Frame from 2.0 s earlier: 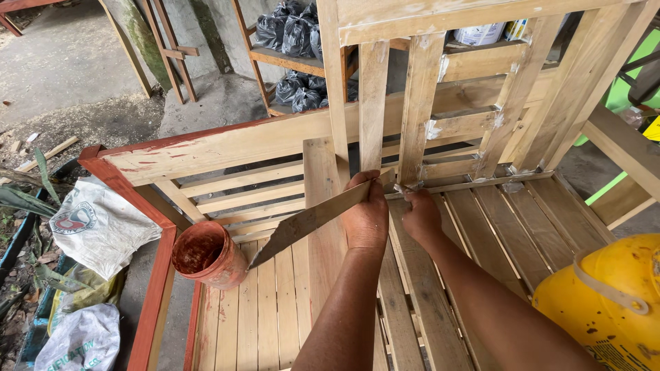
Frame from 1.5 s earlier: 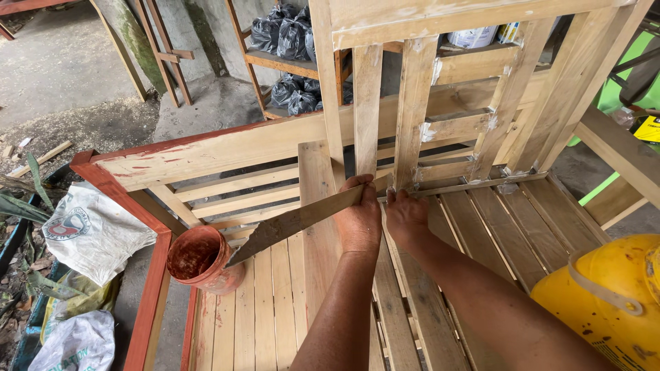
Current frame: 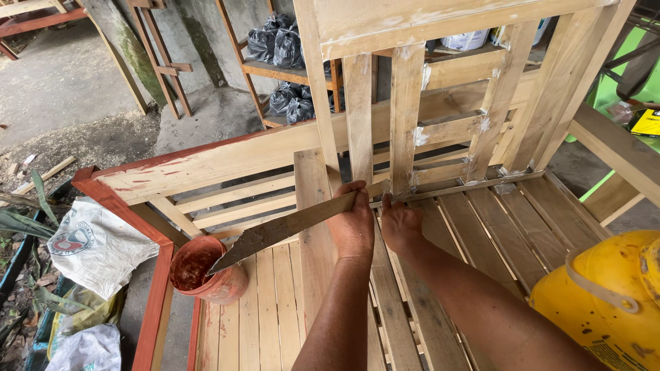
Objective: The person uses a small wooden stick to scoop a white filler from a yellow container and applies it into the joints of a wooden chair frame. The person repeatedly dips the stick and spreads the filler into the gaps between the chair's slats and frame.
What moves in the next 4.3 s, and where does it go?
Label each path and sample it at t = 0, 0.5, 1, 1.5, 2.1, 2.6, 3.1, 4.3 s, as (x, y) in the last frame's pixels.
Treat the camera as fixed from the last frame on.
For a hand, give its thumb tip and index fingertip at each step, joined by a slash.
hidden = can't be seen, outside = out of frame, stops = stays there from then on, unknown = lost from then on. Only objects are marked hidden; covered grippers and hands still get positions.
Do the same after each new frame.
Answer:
right hand: (391, 221)/(390, 193) (396, 222)/(393, 198) (397, 227)/(394, 200) (399, 228)/(395, 198) (396, 225)/(395, 201) (395, 230)/(394, 207) (396, 225)/(394, 207) (397, 211)/(382, 186)

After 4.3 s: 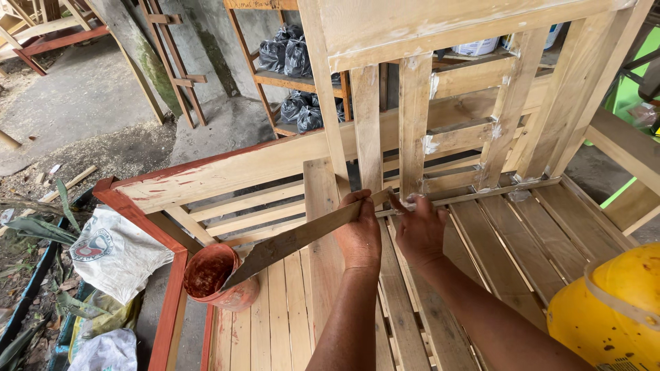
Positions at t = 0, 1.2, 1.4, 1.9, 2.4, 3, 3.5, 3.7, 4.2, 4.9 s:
long pointed wooden stick: (308, 232) (307, 233) (309, 235) (310, 243) (310, 245) (307, 246) (309, 244) (305, 244) (308, 241) (301, 235)
right hand: (406, 220)/(391, 195) (402, 204)/(403, 207) (401, 203)/(401, 208) (396, 221)/(389, 212) (392, 234)/(386, 214) (393, 226)/(383, 212) (402, 229)/(397, 215) (398, 245)/(389, 233) (385, 219)/(383, 211) (401, 221)/(393, 205)

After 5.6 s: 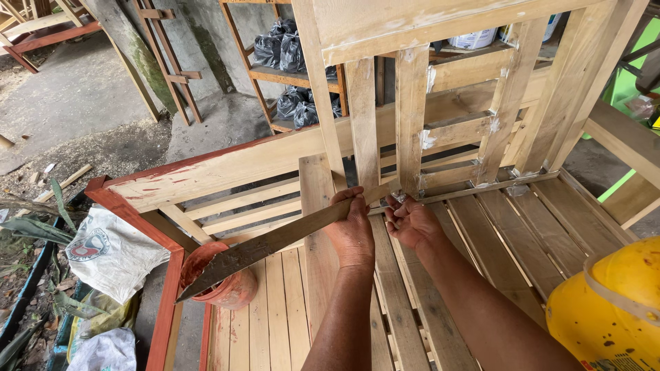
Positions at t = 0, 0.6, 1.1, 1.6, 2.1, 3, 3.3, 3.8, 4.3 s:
right hand: (396, 212)/(397, 194) (390, 215)/(382, 196) (403, 231)/(382, 208) (392, 228)/(382, 206) (390, 219)/(388, 202) (385, 221)/(386, 199) (388, 219)/(387, 199) (383, 225)/(382, 201) (345, 214)/(344, 205)

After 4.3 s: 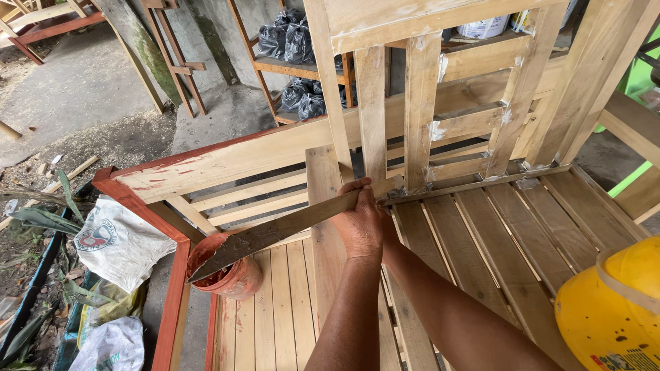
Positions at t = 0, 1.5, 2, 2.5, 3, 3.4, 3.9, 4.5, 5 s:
long pointed wooden stick: (296, 222) (298, 220) (301, 218) (299, 218) (302, 219) (299, 219) (300, 217) (300, 217) (296, 192)
right hand: (349, 212)/(349, 203) (395, 202)/(391, 195) (386, 211)/(385, 196) (392, 207)/(396, 208) (391, 211)/(393, 197) (406, 220)/(397, 189) (404, 224)/(391, 192) (350, 219)/(355, 204) (417, 227)/(414, 225)

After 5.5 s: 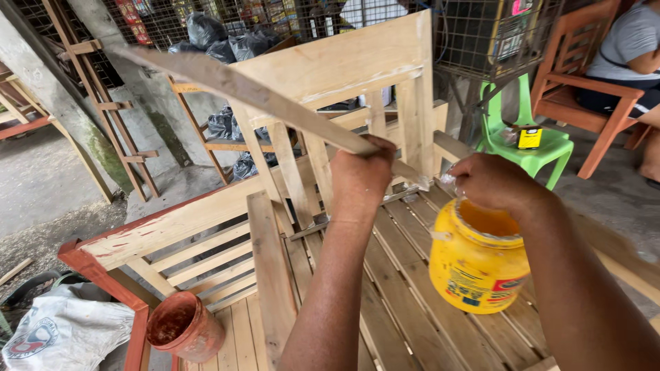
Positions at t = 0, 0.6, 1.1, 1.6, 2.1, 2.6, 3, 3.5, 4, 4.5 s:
long pointed wooden stick: (284, 108) (469, 133) (464, 133) (360, 117) (327, 134) (269, 170) (246, 218) (229, 260) (226, 281) (226, 278)
left hand: (387, 145)/(388, 147) (472, 195)/(461, 189) (469, 210)/(458, 205) (434, 154)/(434, 145) (406, 148)/(406, 142) (338, 165)/(338, 160) (302, 195)/(303, 190) (271, 226)/(272, 223) (262, 238)/(261, 237) (263, 236)/(263, 235)
right hand: (457, 184)/(450, 179) (524, 181)/(514, 178) (518, 188)/(507, 177) (494, 190)/(478, 182) (474, 189)/(463, 184) (417, 194)/(408, 185) (377, 214)/(370, 197) (345, 234)/(331, 215) (338, 262)/(334, 250) (319, 264)/(326, 248)

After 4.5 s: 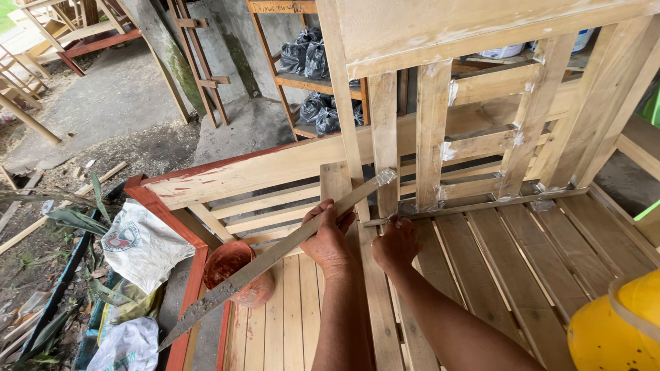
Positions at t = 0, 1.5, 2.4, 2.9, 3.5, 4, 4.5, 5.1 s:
left hand: (330, 205)/(329, 203) (331, 205)/(330, 202) (337, 202)/(337, 199) stops
right hand: (382, 238)/(392, 220) (372, 238)/(389, 216) (380, 233)/(385, 218) (385, 233)/(392, 221) (380, 240)/(380, 223) (395, 230)/(377, 207) (397, 236)/(388, 220) (384, 241)/(376, 216)

